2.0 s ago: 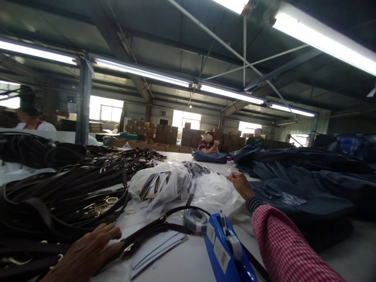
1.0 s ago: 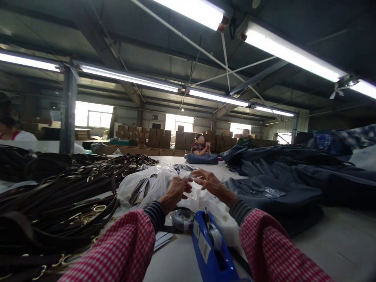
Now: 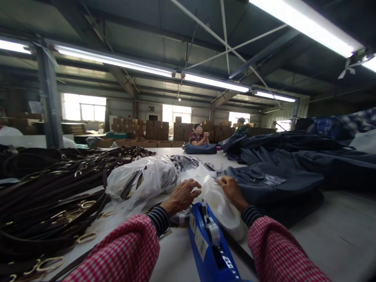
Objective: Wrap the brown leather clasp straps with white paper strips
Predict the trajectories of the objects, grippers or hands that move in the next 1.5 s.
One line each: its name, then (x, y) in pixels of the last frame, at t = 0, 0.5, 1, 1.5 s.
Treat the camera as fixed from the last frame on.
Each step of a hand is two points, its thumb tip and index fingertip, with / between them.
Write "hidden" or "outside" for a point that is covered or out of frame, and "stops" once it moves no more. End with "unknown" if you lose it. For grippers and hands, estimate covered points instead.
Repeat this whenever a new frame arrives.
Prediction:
loose roll of white paper: (217, 204) (213, 198) (216, 198) (221, 197)
left hand: (201, 191)/(202, 189) (182, 192)/(183, 188) (187, 196)/(188, 195) (200, 190)/(201, 189)
right hand: (217, 180)/(219, 186) (217, 182)/(221, 186) (218, 175)/(221, 181) (219, 163)/(229, 173)

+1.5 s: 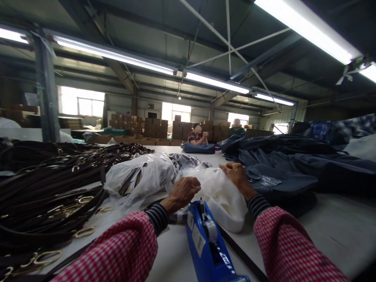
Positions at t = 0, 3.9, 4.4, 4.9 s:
loose roll of white paper: (219, 196) (208, 225) stops

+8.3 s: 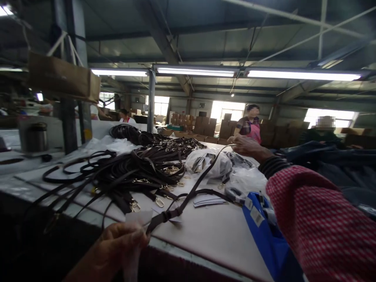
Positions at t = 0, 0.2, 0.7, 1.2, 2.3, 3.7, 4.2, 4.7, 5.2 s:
brown leather clasp strap: (183, 204) (178, 210) (185, 201) (143, 188) (107, 176) (151, 202) (151, 210) (153, 211) (160, 211)
white paper strip: (134, 243) (131, 252) (133, 272) (128, 274) (106, 258) (134, 278) outside (136, 278) (138, 274)
left hand: (143, 231)/(140, 248) (141, 245)/(137, 266) (146, 264)/(145, 271) (137, 250)/(143, 272) (117, 240)/(109, 255) (138, 275)/(142, 281) (138, 278)/outside (142, 270)/outside (145, 266)/outside
right hand: (237, 126)/(231, 133) (198, 193)/(202, 210) (180, 199)/(174, 207) (155, 187)/(151, 201) (132, 170)/(132, 179) (160, 200)/(154, 209) (158, 211)/(152, 221) (160, 211)/(156, 220) (163, 211)/(159, 219)

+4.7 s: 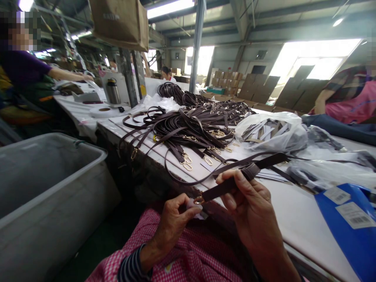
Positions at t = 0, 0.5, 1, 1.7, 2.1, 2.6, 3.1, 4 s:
brown leather clasp strap: (249, 172) (251, 173) (250, 176) (246, 170) (240, 178) (243, 189) (245, 197) (229, 192)
white paper strip: (194, 209) (196, 207) (197, 208) (202, 218) (205, 216) (201, 223) (208, 228) (182, 233)
left hand: (200, 207)/(190, 214) (202, 205)/(192, 213) (201, 206)/(190, 213) (207, 219)/(208, 218) (215, 201)/(216, 215) (210, 198)/(212, 224) (211, 237)/(218, 216) (187, 262)/(192, 233)
right hand: (235, 171)/(226, 177) (235, 171)/(226, 177) (236, 174)/(227, 179) (235, 170)/(225, 180) (218, 189)/(213, 196) (231, 188)/(229, 191) (232, 206)/(224, 200) (219, 199)/(220, 196)

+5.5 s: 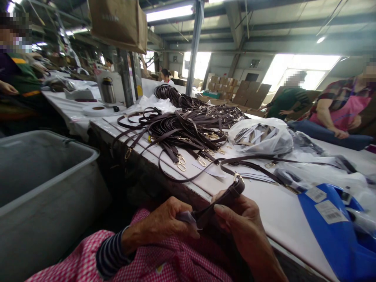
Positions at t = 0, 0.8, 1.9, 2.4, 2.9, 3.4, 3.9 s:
brown leather clasp strap: (230, 193) (230, 198) hidden hidden (244, 177) (235, 181) (227, 183)
white paper strip: (187, 221) (187, 238) hidden hidden hidden (195, 210) (199, 222)
left hand: (199, 240)/(191, 235) (196, 247)/(197, 250) unknown
right hand: (215, 205)/(214, 206) (217, 214)/(214, 215) unknown

